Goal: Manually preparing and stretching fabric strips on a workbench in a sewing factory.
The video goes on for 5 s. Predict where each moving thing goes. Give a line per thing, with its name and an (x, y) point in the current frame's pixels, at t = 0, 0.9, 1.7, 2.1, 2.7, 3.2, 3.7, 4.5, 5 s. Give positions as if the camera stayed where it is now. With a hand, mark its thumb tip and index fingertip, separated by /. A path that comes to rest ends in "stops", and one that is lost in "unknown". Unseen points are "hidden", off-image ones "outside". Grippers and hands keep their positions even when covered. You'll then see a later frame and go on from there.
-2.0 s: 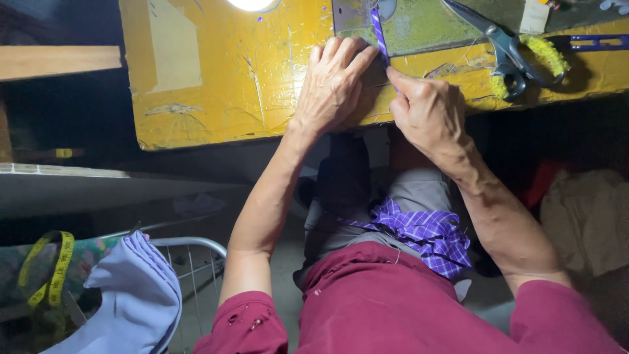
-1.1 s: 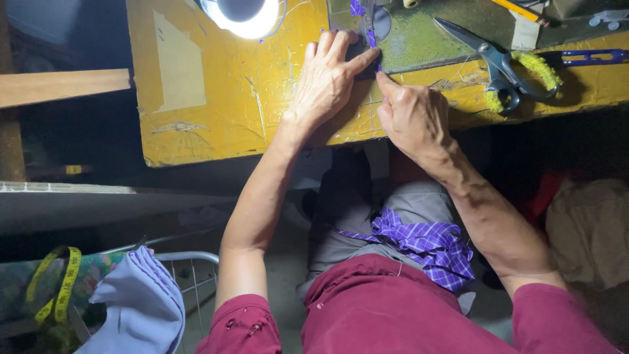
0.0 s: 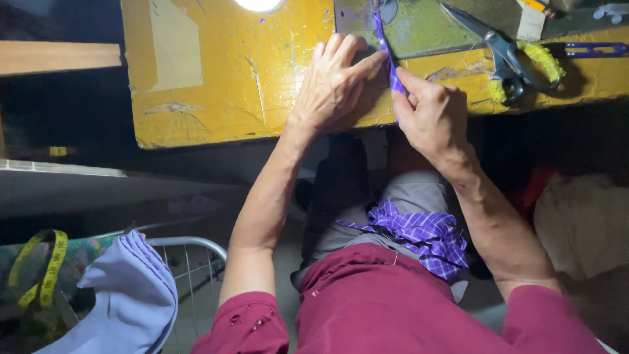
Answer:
purple plaid fabric strip: (390, 63) (381, 38) (379, 32) (379, 35) (387, 63) (384, 50) (380, 36) (379, 47) (384, 57)
left hand: (368, 70)/(383, 51) (370, 71)/(387, 56) (367, 59)/(378, 36) (343, 60)/(356, 22) (352, 67)/(380, 55) (368, 68)/(384, 47) (366, 63)/(379, 35) (345, 61)/(363, 37) (355, 64)/(376, 46)
right hand: (396, 89)/(389, 80) (398, 104)/(394, 87) (390, 82)/(384, 55) (388, 64)/(384, 43) (402, 94)/(391, 68) (393, 103)/(389, 75) (388, 93)/(385, 60) (385, 55)/(385, 63) (397, 90)/(388, 63)

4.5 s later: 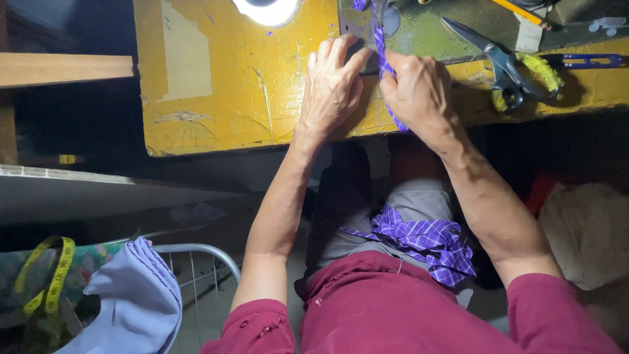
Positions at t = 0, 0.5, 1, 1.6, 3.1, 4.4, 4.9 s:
left hand: (349, 72)/(367, 49) (359, 75)/(379, 58) (359, 76)/(382, 54) (357, 74)/(371, 40) (360, 75)/(382, 56) (351, 71)/(362, 54) (357, 82)/(379, 63)
right hand: (388, 67)/(388, 74) (400, 99)/(391, 74) (397, 106)/(389, 80) (392, 88)/(387, 61) (398, 110)/(393, 88) (389, 75)/(391, 83) (398, 105)/(390, 80)

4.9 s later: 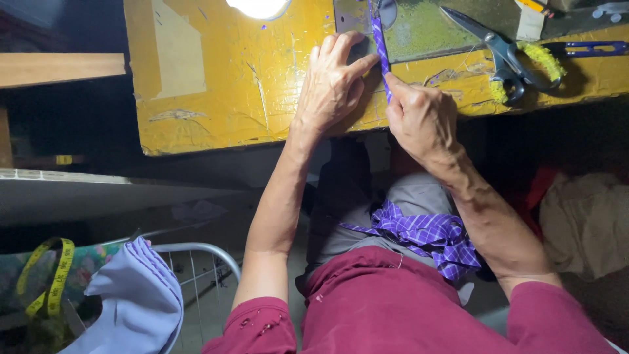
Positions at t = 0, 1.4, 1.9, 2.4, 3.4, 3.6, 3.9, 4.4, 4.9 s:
purple plaid fabric strip: (384, 61) (380, 37) (386, 61) (388, 64) (381, 39) (379, 34) (379, 36) (380, 44) (386, 57)
left hand: (354, 75)/(376, 55) (344, 67)/(362, 30) (349, 66)/(363, 51) (354, 73)/(375, 58) (371, 66)/(380, 41) (363, 66)/(376, 37) (352, 64)/(357, 26) (349, 65)/(366, 44) (352, 73)/(374, 48)
right hand: (397, 98)/(388, 73) (390, 73)/(382, 46) (391, 82)/(392, 89) (406, 102)/(394, 76) (393, 99)/(385, 71) (391, 94)/(384, 64) (389, 80)/(382, 53) (390, 68)/(385, 59) (403, 97)/(392, 67)

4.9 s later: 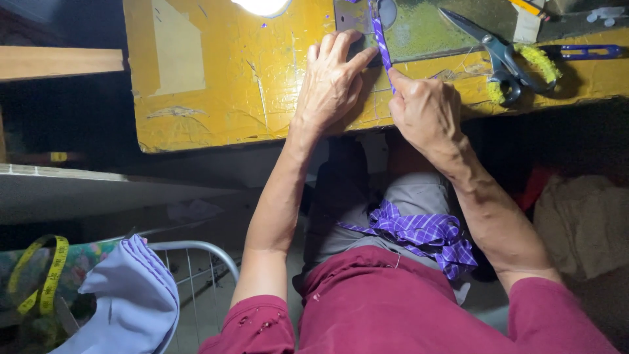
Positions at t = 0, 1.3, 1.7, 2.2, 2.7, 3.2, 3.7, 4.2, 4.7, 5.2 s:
purple plaid fabric strip: (385, 57) (377, 35) (378, 34) (384, 62) (383, 50) (380, 36) (377, 34) (381, 49) (384, 59) (381, 43)
left hand: (352, 72)/(373, 48) (351, 66)/(356, 28) (350, 62)/(356, 31) (349, 65)/(361, 43) (373, 69)/(382, 50) (365, 66)/(377, 38) (356, 61)/(362, 27) (356, 65)/(364, 41) (354, 70)/(373, 48) (373, 71)/(381, 47)
right hand: (401, 98)/(391, 67) (383, 75)/(381, 47) (389, 61)/(383, 48) (402, 98)/(391, 73) (397, 107)/(390, 77) (390, 98)/(386, 66) (384, 79)/(380, 52) (392, 71)/(391, 77) (398, 96)/(388, 69) (393, 103)/(387, 74)

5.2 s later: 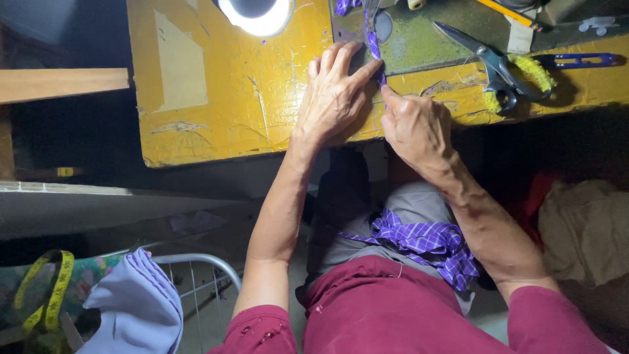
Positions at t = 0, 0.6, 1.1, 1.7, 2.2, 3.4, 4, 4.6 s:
purple plaid fabric strip: (377, 57) (376, 52) (373, 43) (385, 74) (380, 67) (375, 52) (372, 41) (382, 69)
left hand: (370, 83)/(377, 60) (358, 76)/(364, 44) (353, 72)/(354, 41) (349, 81)/(368, 54) (350, 83)/(373, 59) (351, 82)/(374, 61) (349, 76)/(356, 40) (352, 79)/(370, 59)
right hand: (391, 114)/(384, 86) (384, 99)/(378, 67) (381, 70)/(373, 48) (385, 79)/(385, 69) (389, 85)/(383, 61) (385, 92)/(380, 70) (380, 67)/(375, 48) (387, 90)/(389, 95)

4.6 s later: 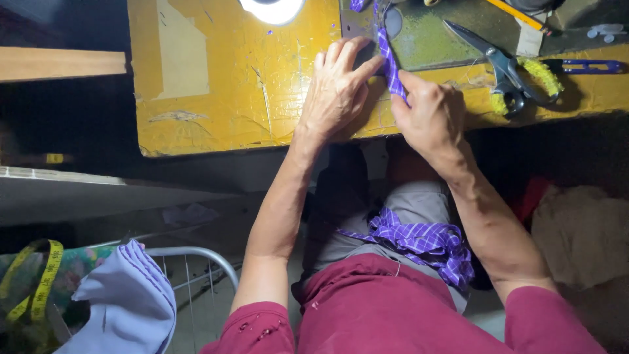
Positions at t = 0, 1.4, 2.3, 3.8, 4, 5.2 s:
purple plaid fabric strip: (391, 67) (387, 52) (387, 61) (384, 44) (383, 40) (387, 68)
left hand: (360, 76)/(380, 56) (367, 73)/(380, 41) (356, 75)/(366, 54) (367, 75)/(381, 51) (365, 74)/(378, 48) (368, 78)/(387, 51)
right hand: (396, 89)/(397, 94) (394, 102)/(388, 71) (397, 82)/(392, 78) (390, 88)/(388, 63) (390, 74)/(386, 51) (400, 115)/(392, 89)

